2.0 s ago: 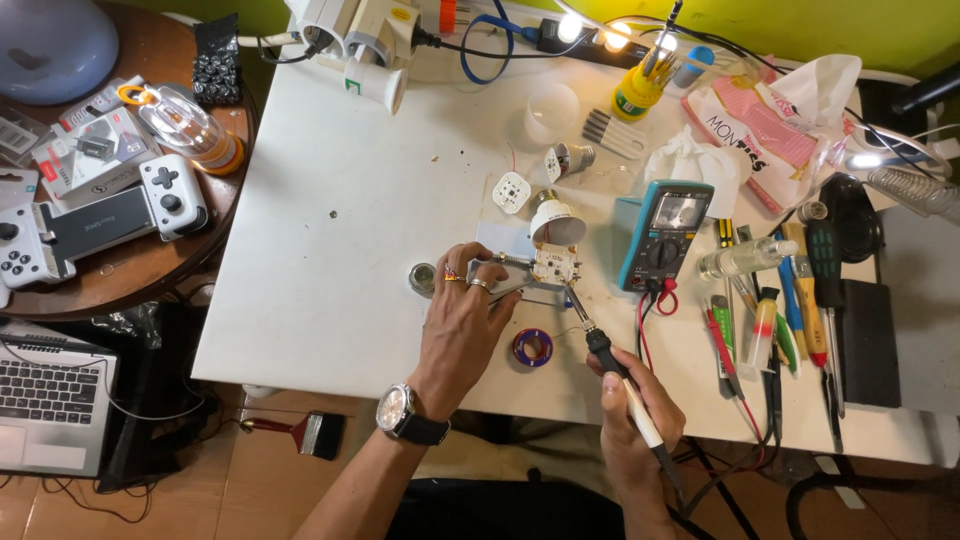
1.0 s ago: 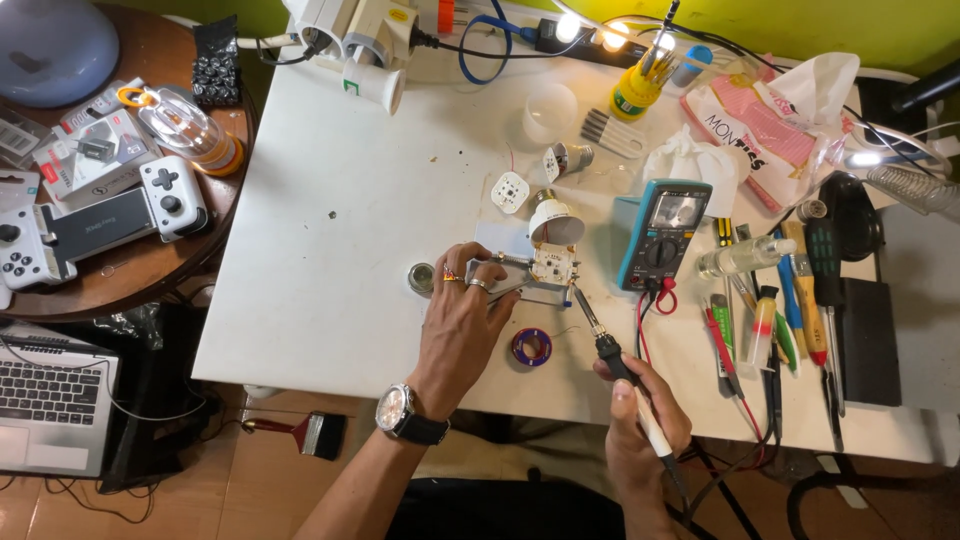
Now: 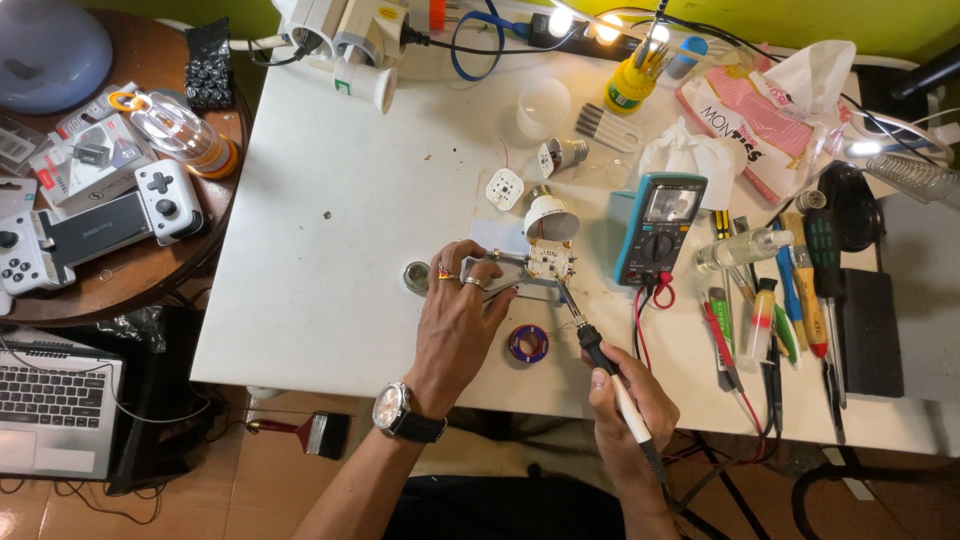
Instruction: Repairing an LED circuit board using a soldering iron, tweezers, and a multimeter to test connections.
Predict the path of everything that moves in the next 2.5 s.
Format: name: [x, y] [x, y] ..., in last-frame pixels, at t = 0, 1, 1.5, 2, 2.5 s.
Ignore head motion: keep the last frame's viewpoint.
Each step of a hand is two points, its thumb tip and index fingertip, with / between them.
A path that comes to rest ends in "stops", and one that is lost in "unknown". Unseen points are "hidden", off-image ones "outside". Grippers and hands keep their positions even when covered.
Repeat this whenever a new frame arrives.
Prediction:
soldering iron with black and white handle: [606, 369] [692, 389] [736, 407] [775, 420] [617, 355]
metal tweezers: [499, 291] [511, 290] [529, 291] [540, 296] [492, 335]
left hand: [510, 292]/[496, 278] [518, 290]/[508, 281] [524, 292]/[516, 287] [524, 290]/[523, 285] [564, 376]/[563, 372]
right hand: [599, 371]/[603, 350] [691, 400]/[704, 383] [763, 427]/[746, 399] [805, 441]/[776, 413] [618, 383]/[619, 327]

